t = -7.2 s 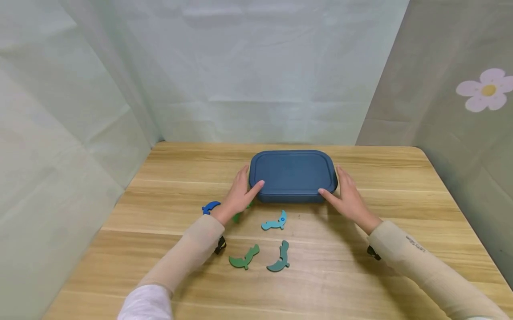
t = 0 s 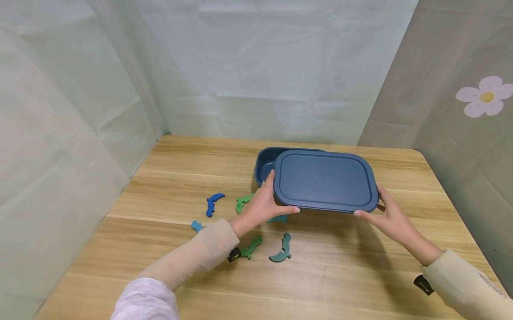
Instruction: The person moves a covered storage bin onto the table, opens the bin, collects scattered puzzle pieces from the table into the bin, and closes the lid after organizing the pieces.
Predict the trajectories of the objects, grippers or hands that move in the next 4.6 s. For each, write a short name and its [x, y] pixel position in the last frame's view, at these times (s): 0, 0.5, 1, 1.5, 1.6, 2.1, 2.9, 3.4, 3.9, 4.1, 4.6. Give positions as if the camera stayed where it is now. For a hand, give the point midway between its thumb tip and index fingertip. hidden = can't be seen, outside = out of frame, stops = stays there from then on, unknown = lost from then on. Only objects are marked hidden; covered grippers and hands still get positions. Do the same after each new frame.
dark blue bin lid: [325, 180] [336, 190] [342, 202] [343, 213] [344, 214] [349, 224] [352, 231] [351, 233] stops
left hand: [276, 187] [284, 197] [289, 209] [290, 223] [290, 226] [294, 237] [300, 240] [301, 238] [302, 242] [301, 243] [302, 246]
right hand: [355, 195] [369, 206] [376, 219] [378, 230] [378, 232] [386, 242] [388, 250] [388, 252] [387, 251] [387, 250] [387, 255]

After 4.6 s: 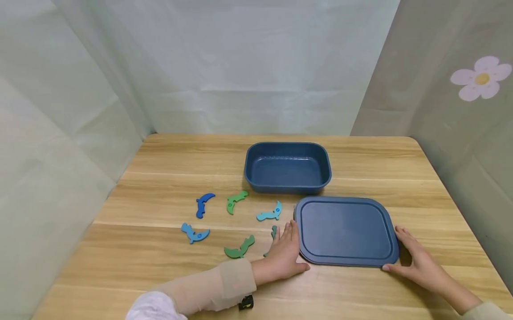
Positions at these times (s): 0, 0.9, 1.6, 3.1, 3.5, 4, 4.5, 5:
left hand: [295, 244] [295, 245] [294, 238] [275, 229] [267, 231] [261, 234] [251, 238] [246, 242]
right hand: [382, 248] [381, 249] [383, 240] [346, 200] [340, 196] [331, 187] [321, 178] [314, 177]

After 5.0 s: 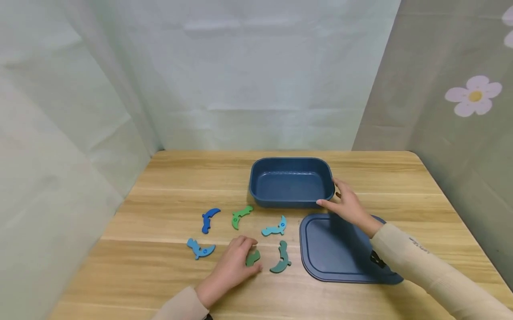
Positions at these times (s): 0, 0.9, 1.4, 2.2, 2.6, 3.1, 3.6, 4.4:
dark green puzzle piece: [249, 260] [249, 262] [247, 261] [248, 260] [249, 259] [250, 257] [252, 249] [256, 231]
left hand: [251, 255] [248, 259] [247, 260] [246, 262] [246, 263] [245, 259] [247, 249] [252, 231]

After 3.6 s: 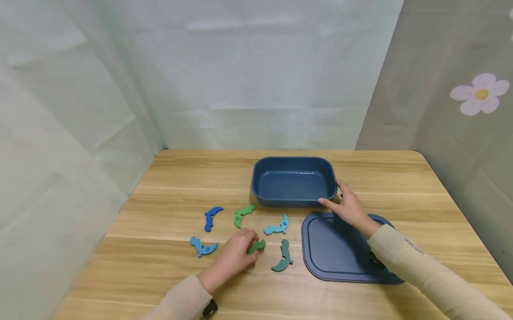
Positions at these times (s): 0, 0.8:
dark green puzzle piece: [253, 248] [256, 230]
left hand: [249, 248] [254, 230]

